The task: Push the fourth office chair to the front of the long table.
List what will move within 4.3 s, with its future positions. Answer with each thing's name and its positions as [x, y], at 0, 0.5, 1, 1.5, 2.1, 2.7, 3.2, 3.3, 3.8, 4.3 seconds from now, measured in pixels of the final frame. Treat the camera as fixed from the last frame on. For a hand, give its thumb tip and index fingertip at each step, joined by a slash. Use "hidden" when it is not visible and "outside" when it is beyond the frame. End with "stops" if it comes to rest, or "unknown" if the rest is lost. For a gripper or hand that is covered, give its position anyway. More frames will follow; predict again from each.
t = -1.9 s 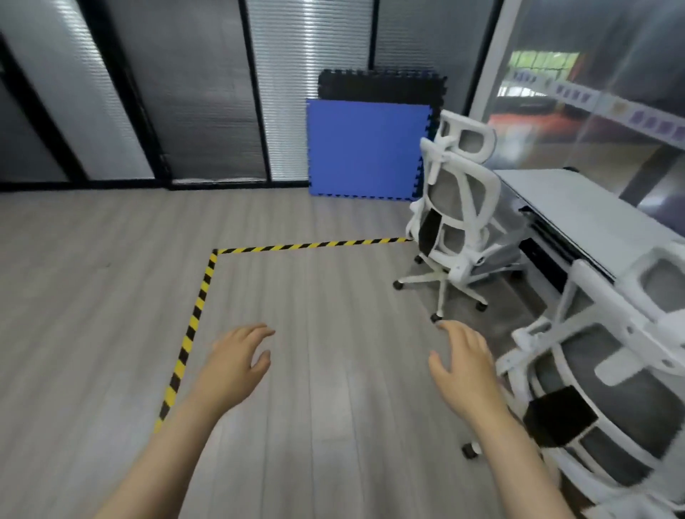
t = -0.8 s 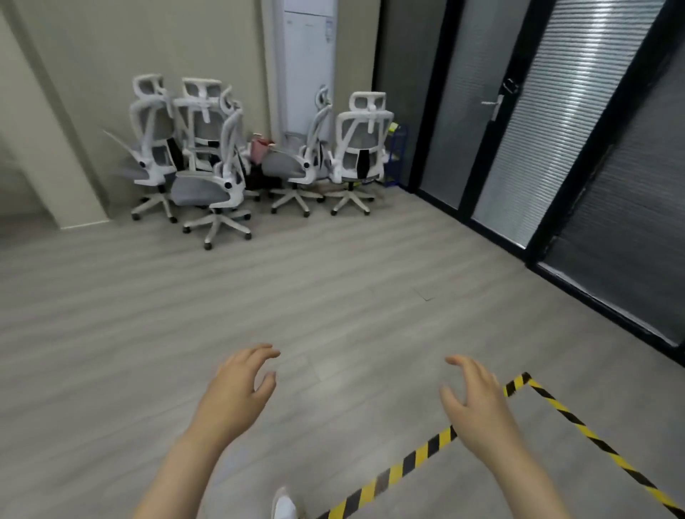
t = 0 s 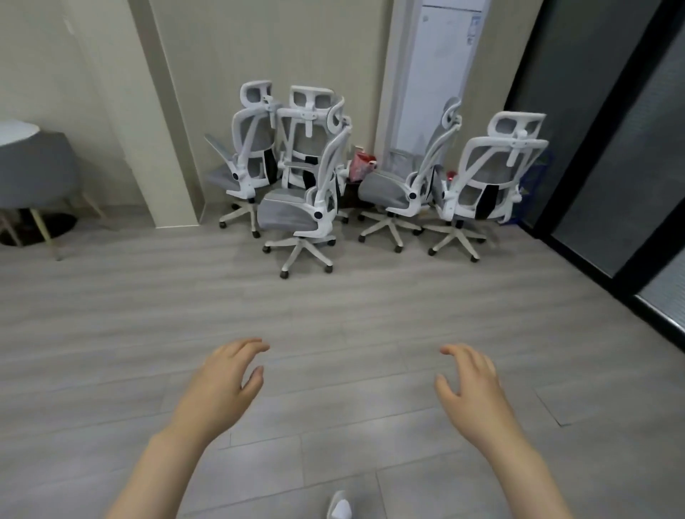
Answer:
white office chair with gray mesh: [310, 201] [310, 201] [310, 201] [310, 201] [310, 201] [337, 115] [342, 110] [340, 110] [322, 118] [297, 135]
left hand: [260, 369]/[267, 349] [273, 232]/[274, 223] [295, 163]/[297, 158] [326, 141]/[327, 137] [335, 106]/[336, 103] [341, 104]/[337, 97] [340, 102]/[333, 103] [338, 102]/[331, 104] [312, 111]/[309, 116] [281, 126]/[278, 133]
right hand: [440, 378]/[443, 352] [378, 234]/[378, 223] [376, 169]/[379, 163] [382, 141]/[383, 137] [363, 112]/[362, 109] [337, 95]/[334, 101] [337, 94]/[334, 102] [334, 95]/[332, 103] [312, 107]/[308, 112] [278, 116]/[272, 125]

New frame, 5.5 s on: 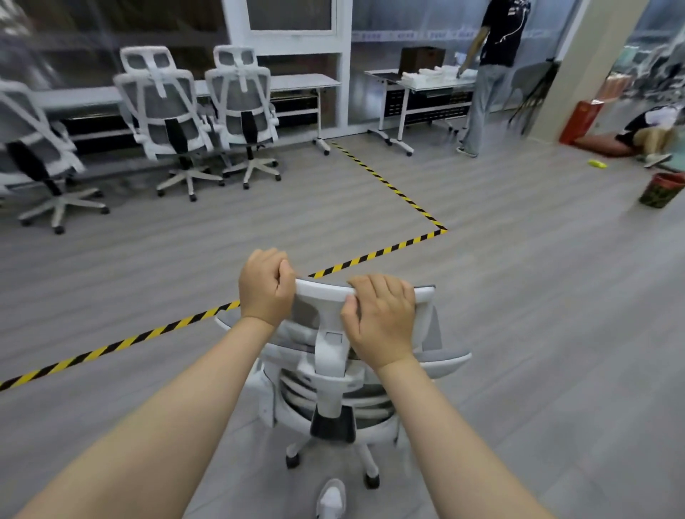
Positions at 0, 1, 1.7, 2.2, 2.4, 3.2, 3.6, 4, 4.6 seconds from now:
white office chair with gray mesh: [337, 380] [336, 244] [337, 194] [336, 167] [334, 158] [328, 129] [324, 120] [318, 113] [317, 108]
left hand: [280, 260]/[281, 279] [317, 129]/[318, 141] [321, 92]/[322, 101] [319, 74]/[321, 81] [318, 70]/[320, 75] [313, 53]/[315, 58] [308, 47]/[311, 52] [305, 44]/[308, 48] [306, 42]/[306, 43]
right hand: [354, 293]/[354, 286] [371, 130]/[366, 138] [354, 102]/[357, 100] [346, 83]/[350, 81] [344, 78]/[347, 75] [334, 60]/[336, 57] [328, 52]/[330, 50] [324, 48]/[325, 47] [322, 42]/[321, 45]

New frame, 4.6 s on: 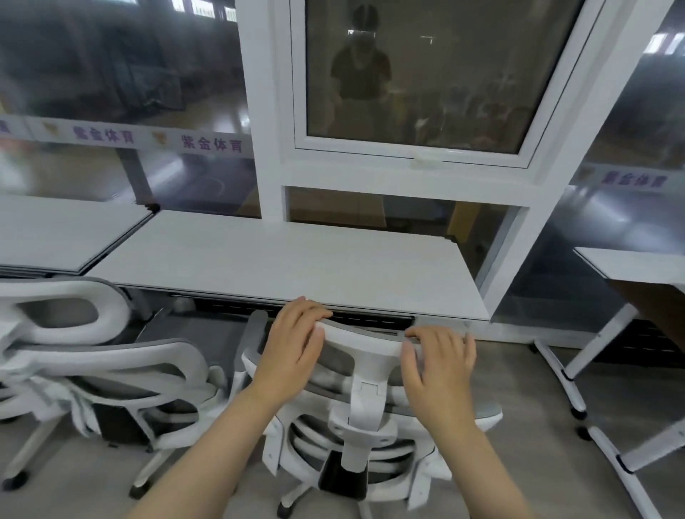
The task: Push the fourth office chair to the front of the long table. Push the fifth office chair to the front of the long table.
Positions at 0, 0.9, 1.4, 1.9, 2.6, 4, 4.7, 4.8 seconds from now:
left hand: [317, 324]/[330, 311] outside unknown
right hand: [409, 343]/[405, 336] outside unknown

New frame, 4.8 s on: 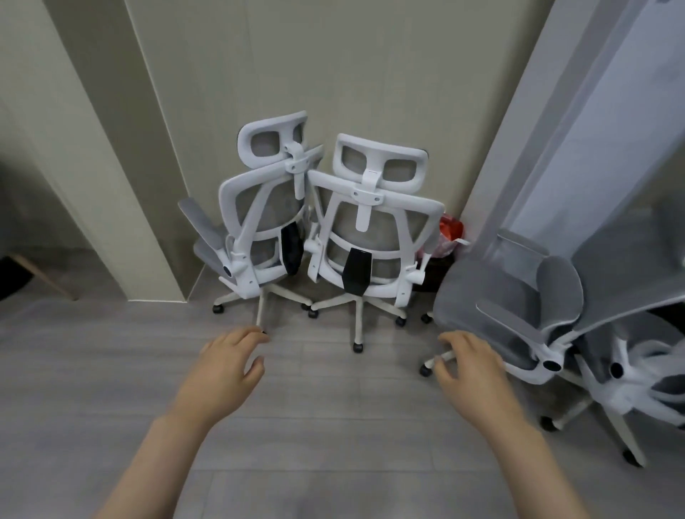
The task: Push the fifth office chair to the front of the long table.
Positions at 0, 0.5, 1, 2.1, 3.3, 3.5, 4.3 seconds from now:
white office chair with gray mesh: [262, 227] [262, 227] [262, 227] [248, 258] outside outside hidden
left hand: [259, 358]/[265, 341] [268, 236]/[271, 227] [252, 143]/[251, 136] [216, 146]/[215, 162] outside unknown
right hand: [438, 359]/[441, 339] [373, 235]/[375, 227] [308, 136]/[307, 131] [247, 138]/[240, 149] outside unknown

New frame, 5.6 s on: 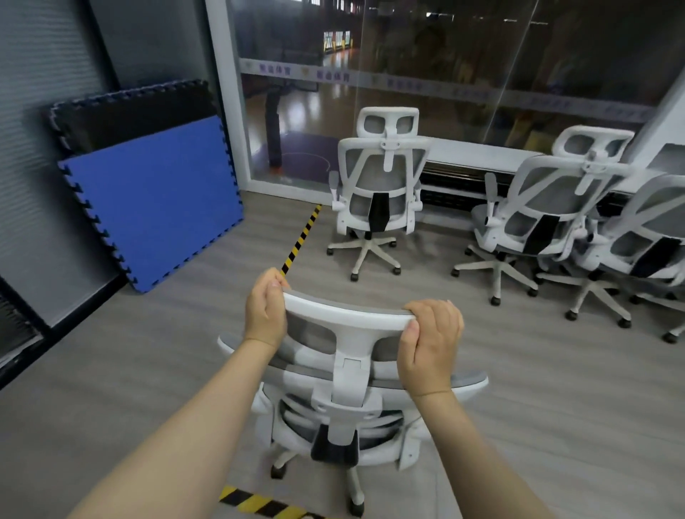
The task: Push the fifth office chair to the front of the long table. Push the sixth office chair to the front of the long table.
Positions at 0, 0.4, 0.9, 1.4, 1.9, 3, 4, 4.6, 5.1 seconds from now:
white office chair with gray mesh: [348, 394] [359, 265] [372, 206] [377, 184] [366, 172] hidden hidden hidden hidden
left hand: [275, 284]/[282, 296] [309, 200]/[315, 210] [330, 158]/[333, 168] [340, 144]/[345, 152] [360, 138]/[361, 145] [635, 480]/outside unknown
right hand: [417, 318]/[408, 311] [408, 221]/[404, 220] [406, 172]/[402, 172] [410, 153]/[404, 154] [404, 158]/[408, 146] outside unknown

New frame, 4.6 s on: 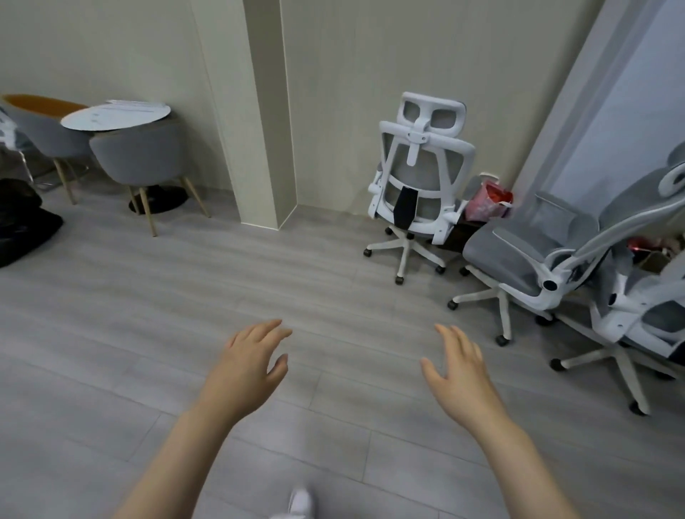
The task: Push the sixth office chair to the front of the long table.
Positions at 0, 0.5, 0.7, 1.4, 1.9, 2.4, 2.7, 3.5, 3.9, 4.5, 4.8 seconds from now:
white office chair with gray mesh: [417, 184] [417, 184] [417, 184] [417, 184] [419, 184] [417, 188] [406, 194] [336, 227] [292, 278] [224, 455] outside
left hand: [285, 356]/[289, 330] [328, 209]/[330, 198] [349, 189]/[352, 181] [408, 138]/[408, 132] [421, 88]/[420, 88] [412, 91]/[411, 102] [405, 99]/[404, 111] [337, 130]/[343, 141] [283, 176]/[291, 188] [203, 404]/[212, 404] outside
right hand: [424, 357]/[438, 325] [419, 221]/[431, 206] [429, 199]/[441, 188] [461, 138]/[467, 128] [452, 97]/[450, 100] [454, 99]/[446, 108] [449, 102]/[441, 111] [371, 118]/[368, 130] [304, 150]/[304, 166] [139, 301]/[160, 317] outside/[51, 511]

